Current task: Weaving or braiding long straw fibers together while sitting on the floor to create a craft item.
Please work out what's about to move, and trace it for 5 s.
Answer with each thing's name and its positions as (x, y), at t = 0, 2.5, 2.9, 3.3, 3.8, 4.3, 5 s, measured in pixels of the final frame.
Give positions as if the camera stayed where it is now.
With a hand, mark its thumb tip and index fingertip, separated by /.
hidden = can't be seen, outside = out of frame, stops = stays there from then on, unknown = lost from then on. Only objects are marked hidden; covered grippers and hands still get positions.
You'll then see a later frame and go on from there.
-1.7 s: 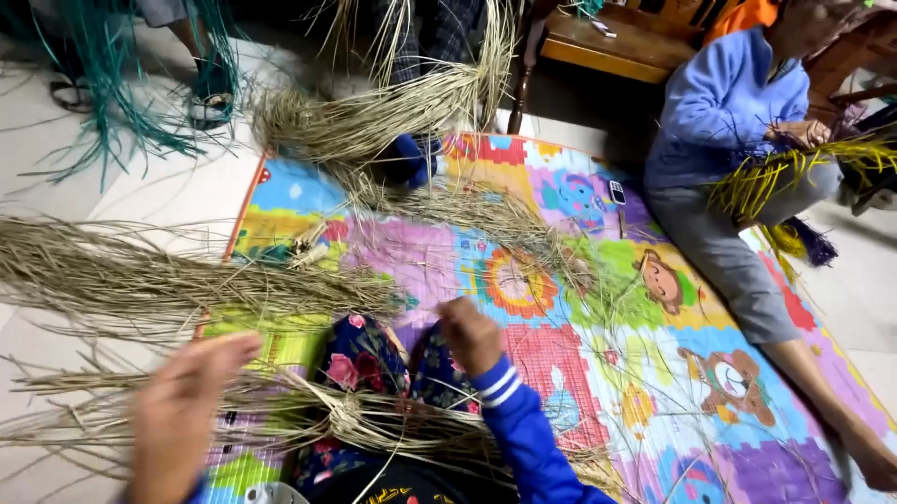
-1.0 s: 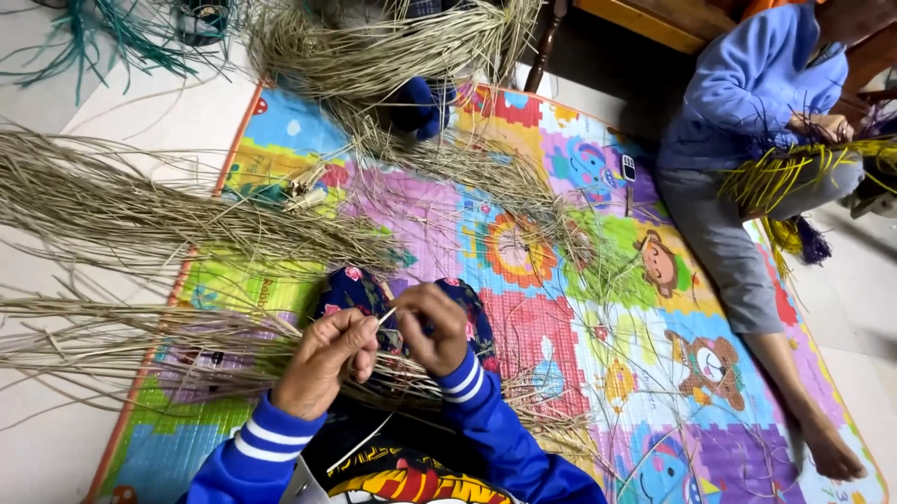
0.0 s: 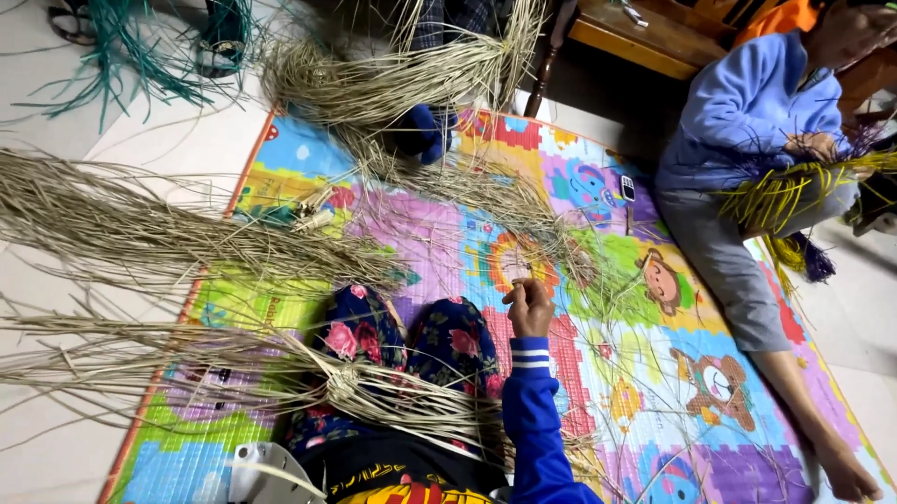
long single straw strand: (252, 360) (344, 314) (294, 310) (307, 283) (310, 268) (313, 263) (329, 278)
right hand: (520, 285)/(514, 285) (493, 351)/(489, 361) (524, 327)/(524, 327) (529, 310)/(527, 310) (537, 308)/(539, 310) (549, 311)/(551, 313) (563, 315)/(566, 316)

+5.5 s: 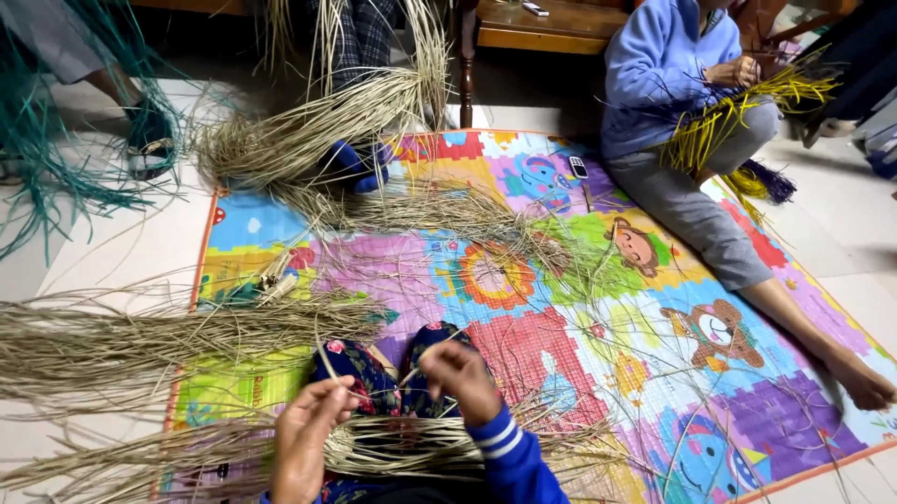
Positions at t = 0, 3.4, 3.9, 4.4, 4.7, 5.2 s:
long single straw strand: (336, 375) (275, 419) (320, 437) (299, 438) (237, 437) (296, 466)
right hand: (424, 363)/(423, 363) (466, 284)/(457, 284) (370, 364)/(372, 362) (298, 454)/(299, 454) (306, 445)/(301, 443) (307, 459)/(307, 456)

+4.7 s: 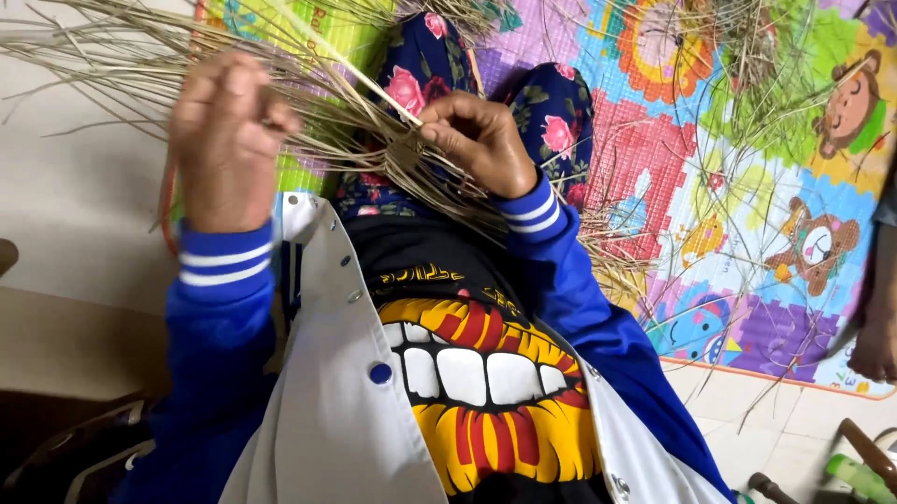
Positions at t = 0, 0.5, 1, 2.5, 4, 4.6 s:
long single straw strand: (343, 64) (391, 138) (385, 143) (362, 112) (370, 132) (383, 139)
left hand: (253, 88)/(254, 71) (379, 147)/(378, 143) (372, 149)/(373, 141) (383, 163)/(381, 157) stops
right hand: (423, 134)/(418, 127) (406, 138)/(408, 136) (405, 141)/(405, 140) (390, 151)/(385, 137) (397, 173)/(401, 169) (407, 148)/(406, 139)

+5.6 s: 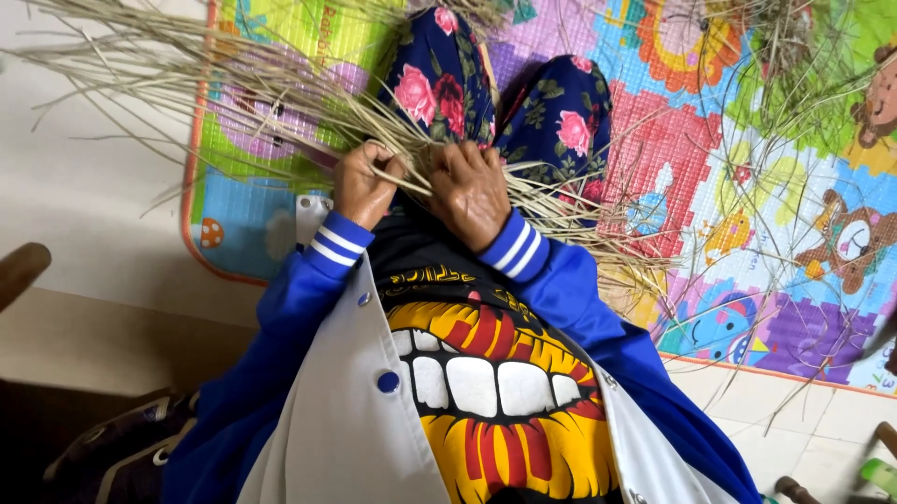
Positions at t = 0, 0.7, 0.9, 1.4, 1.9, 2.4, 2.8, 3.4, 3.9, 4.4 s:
partly woven straw bundle: (418, 161) (418, 148) (421, 151) (415, 160) (416, 169) (418, 170) (422, 161) (436, 151) (433, 148) (427, 135)
left hand: (404, 158)/(396, 164) (407, 149)/(405, 154) (409, 149)/(404, 154) (398, 146)/(393, 155) (305, 133)/(320, 139) (399, 171)/(400, 160) (410, 160)/(401, 163) (426, 159)/(418, 165) (432, 158)/(420, 163) (425, 143)/(423, 152)
right hand: (427, 182)/(438, 184) (767, 203)/(874, 196) (644, 194)/(658, 174) (417, 201)/(436, 186) (436, 191)/(439, 201) (436, 192)/(440, 202) (445, 179)/(445, 187) (448, 172)/(444, 174) (450, 180)/(450, 178) (623, 214)/(632, 207)

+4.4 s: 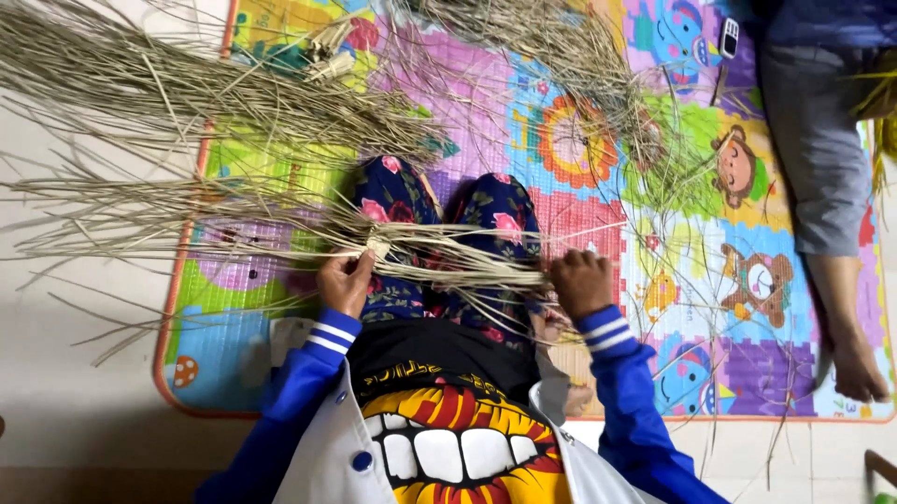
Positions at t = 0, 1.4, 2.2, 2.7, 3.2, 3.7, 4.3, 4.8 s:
left hand: (375, 252)/(375, 259) (372, 247)/(366, 255) (378, 246)/(374, 243) (377, 245)/(374, 244) (374, 245)/(365, 248) stops
right hand: (552, 278)/(557, 271) (390, 264)/(388, 255) (379, 246)/(366, 240) (378, 246)/(363, 235) (379, 249)/(364, 237) (378, 249)/(365, 238) (329, 278)/(330, 273) (365, 235)/(365, 229)

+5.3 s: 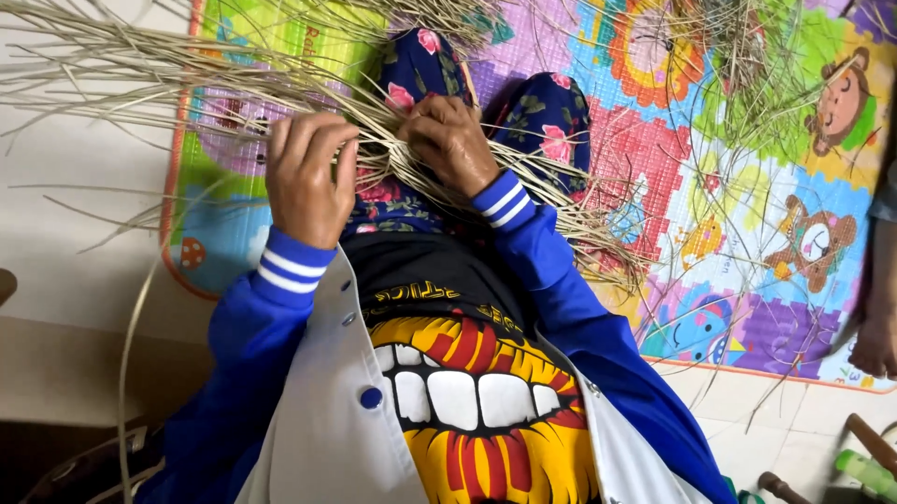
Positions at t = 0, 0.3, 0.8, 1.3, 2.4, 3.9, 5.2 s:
partly woven straw bundle: (395, 146) (396, 148) (398, 159) (396, 163) (395, 166) (395, 153) (415, 151)
left hand: (354, 146)/(351, 137) (376, 161)/(363, 158) (379, 171)/(367, 177) (385, 172)/(382, 172) (388, 176)/(390, 174) (396, 162)/(395, 160) (404, 171)/(402, 165)
right hand: (411, 149)/(402, 137) (414, 148)/(408, 143) (409, 155)/(404, 151) (407, 158)/(400, 153) (401, 171)/(406, 164) (397, 178)/(411, 179) (414, 180)/(416, 181)

